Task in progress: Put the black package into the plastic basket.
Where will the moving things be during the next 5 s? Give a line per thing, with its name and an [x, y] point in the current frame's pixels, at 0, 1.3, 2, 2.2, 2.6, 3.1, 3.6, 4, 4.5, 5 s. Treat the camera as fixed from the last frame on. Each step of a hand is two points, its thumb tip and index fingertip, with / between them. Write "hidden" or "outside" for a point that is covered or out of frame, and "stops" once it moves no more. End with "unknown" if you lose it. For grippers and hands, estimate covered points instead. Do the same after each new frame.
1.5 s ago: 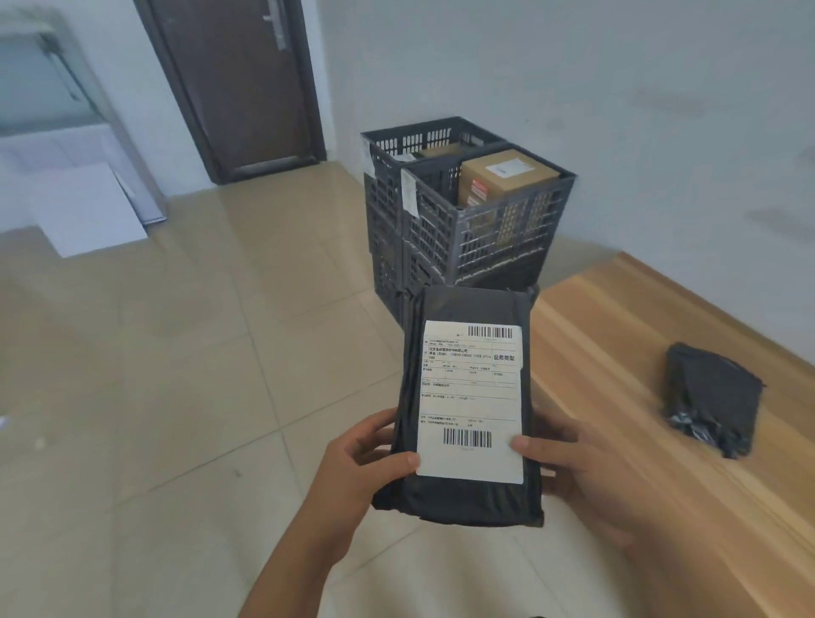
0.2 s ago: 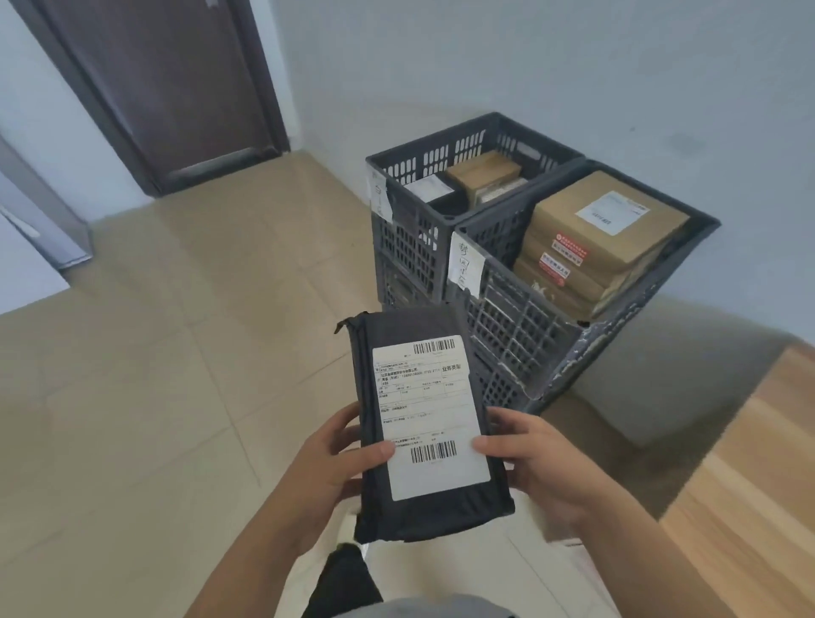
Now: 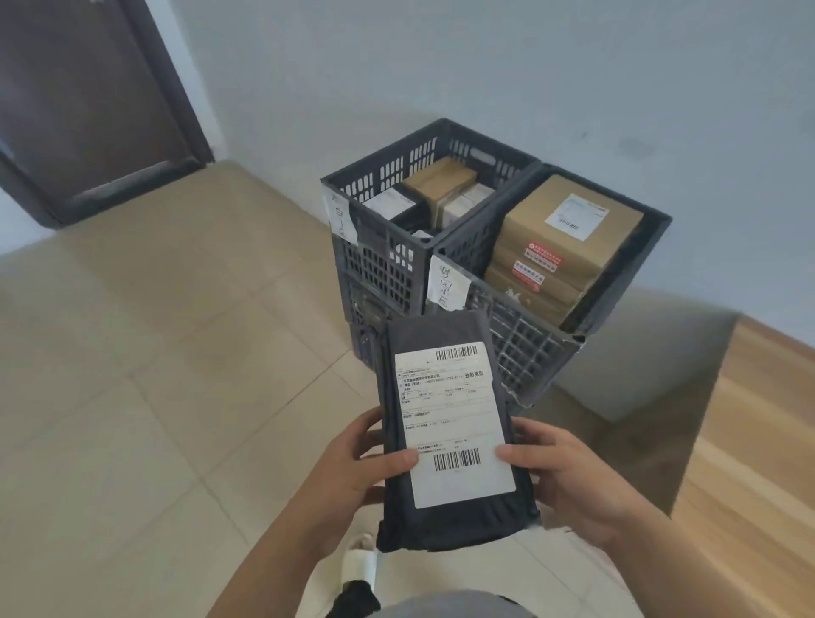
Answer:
black plastic package with white label: [451, 429] [526, 273] [521, 300] [513, 283] [544, 261] [571, 252] [573, 274] [574, 292] [572, 311] [578, 305]
left hand: [420, 453]/[398, 409] [520, 259]/[513, 254] [529, 284]/[520, 293] [520, 263]/[509, 281] [533, 241]/[539, 249] [543, 249]/[565, 241] [564, 302]/[565, 268] [552, 328]/[565, 296] [558, 312]/[564, 300] [579, 306]/[572, 306]
right hand: [492, 455]/[478, 429] [593, 291]/[632, 292] [594, 284]/[633, 296] [603, 279]/[633, 295] [629, 269]/[637, 284] [623, 236]/[635, 244] [552, 280]/[591, 284] [565, 279]/[602, 277] [584, 304]/[611, 323] [588, 299]/[608, 319]

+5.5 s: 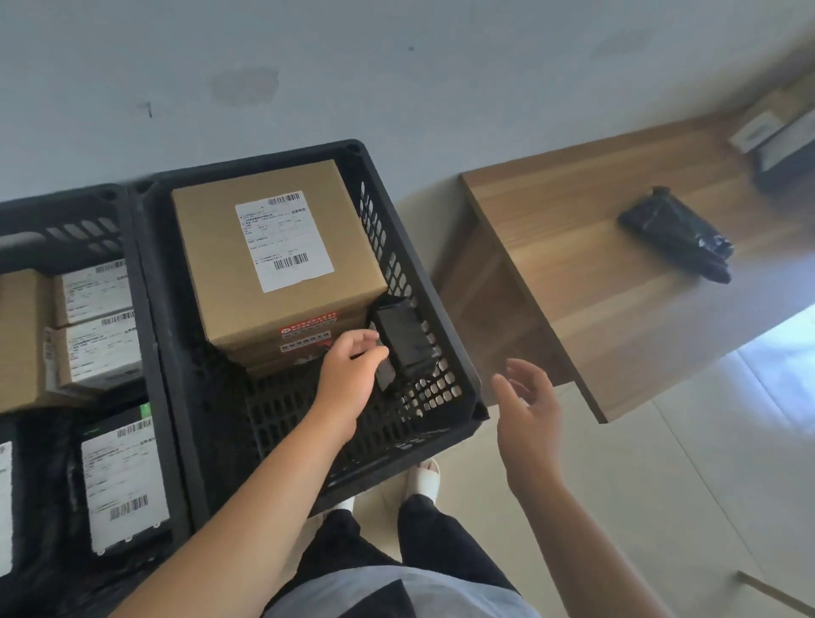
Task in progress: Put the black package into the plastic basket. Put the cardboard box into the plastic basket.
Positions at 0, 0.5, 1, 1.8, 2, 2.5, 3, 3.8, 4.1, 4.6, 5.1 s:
left hand: [382, 343]/[380, 335] [627, 359]/[639, 356] outside outside outside outside/[806, 184] outside/[807, 193] outside/[779, 221] outside [798, 255]/outside [804, 262]/[786, 267]
right hand: [498, 373]/[506, 359] [703, 390]/[708, 375] outside outside outside outside outside outside outside outside outside

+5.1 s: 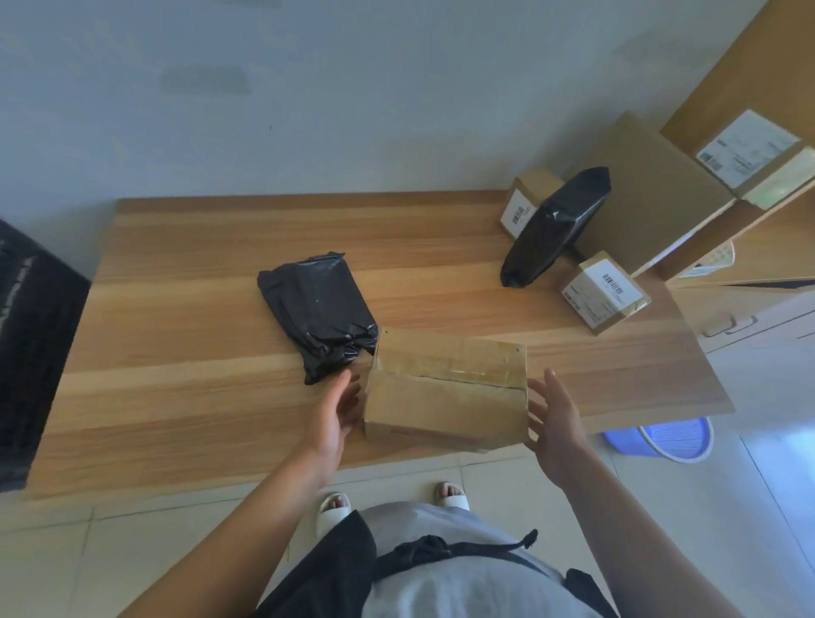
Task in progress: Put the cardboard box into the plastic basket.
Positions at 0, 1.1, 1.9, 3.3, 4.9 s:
cardboard box with red MAKEUP print: [447, 390] [512, 355] [534, 360] [721, 343] [585, 573]
left hand: [351, 375]/[371, 379] [484, 333]/[445, 339] [527, 408]/[485, 305] [680, 360]/[594, 272] outside/[395, 542]
right hand: [539, 371]/[513, 381] [560, 331]/[535, 336] [604, 376]/[591, 386] [781, 372]/[698, 326] [723, 515]/[612, 425]

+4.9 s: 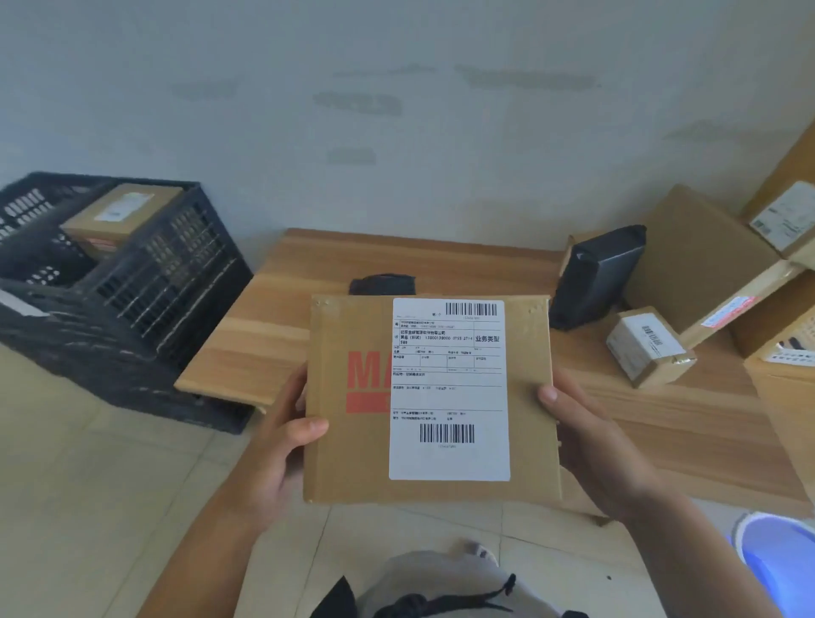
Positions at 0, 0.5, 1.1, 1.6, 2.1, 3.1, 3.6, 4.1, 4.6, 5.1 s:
cardboard box with red MAKEUP print: [433, 399] [216, 495] outside outside outside outside outside outside outside outside

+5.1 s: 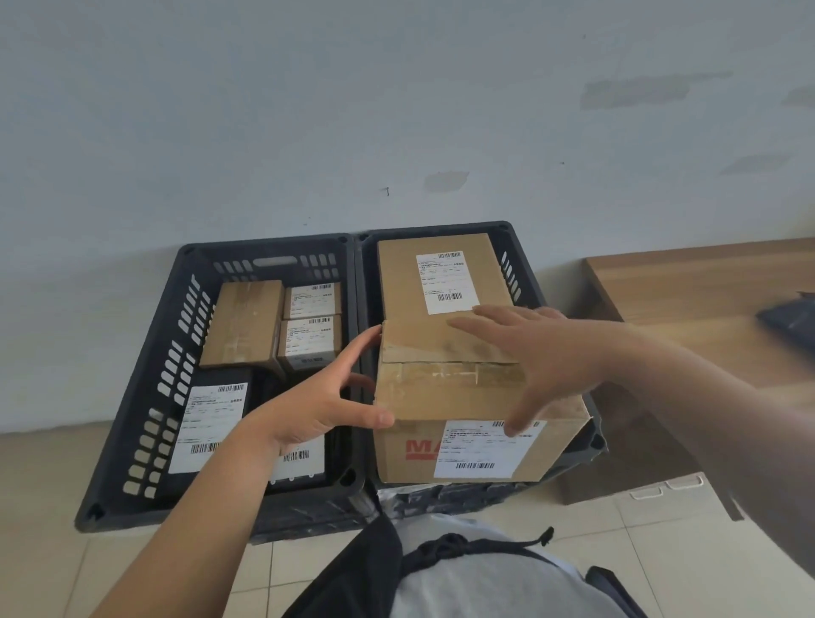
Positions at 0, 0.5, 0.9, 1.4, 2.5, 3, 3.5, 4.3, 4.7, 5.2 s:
cardboard box with red MAKEUP print: [474, 408] [505, 346] [471, 377] [449, 403] [443, 401] [444, 408] [444, 408] hidden hidden hidden
left hand: [398, 424]/[388, 328] [346, 360]/[350, 350] [364, 394]/[346, 374] [389, 401]/[351, 369] [394, 409]/[371, 372] [524, 447]/[539, 432] [754, 509]/[786, 508] outside outside outside
right hand: [502, 437]/[445, 312] [532, 370]/[464, 270] [490, 417]/[436, 326] [459, 442]/[415, 373] [458, 417]/[437, 364] [617, 493]/[612, 473] outside outside outside outside

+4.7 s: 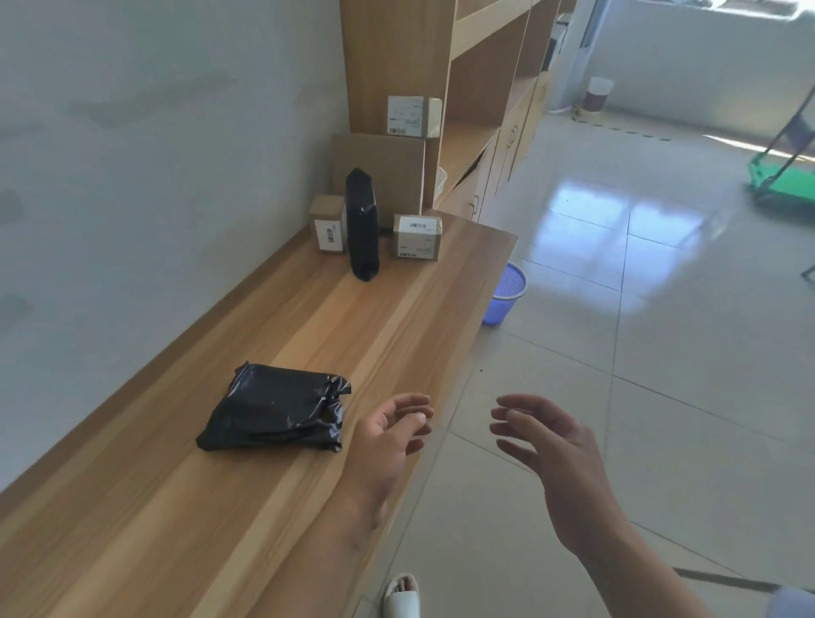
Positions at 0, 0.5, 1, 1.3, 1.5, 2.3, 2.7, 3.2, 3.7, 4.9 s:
small cardboard box with white label: [418, 237] [418, 237] [415, 234] [412, 241] [416, 244] [362, 284] [321, 314] [357, 304] [382, 267] outside
left hand: [416, 416]/[429, 404] [397, 332]/[403, 321] [401, 303]/[403, 293] [394, 310]/[395, 298] [390, 307]/[392, 296] [361, 313]/[321, 314] [314, 358]/[270, 349] [341, 330]/[292, 320] [381, 274]/[329, 275] outside
right hand: [510, 418]/[498, 409] [460, 277]/[456, 267] [426, 240]/[413, 219] [424, 244]/[413, 222] [424, 246]/[424, 226] [377, 313]/[365, 293] [383, 309]/[359, 284] [415, 285]/[367, 234] [437, 248]/[388, 209] [448, 612]/outside

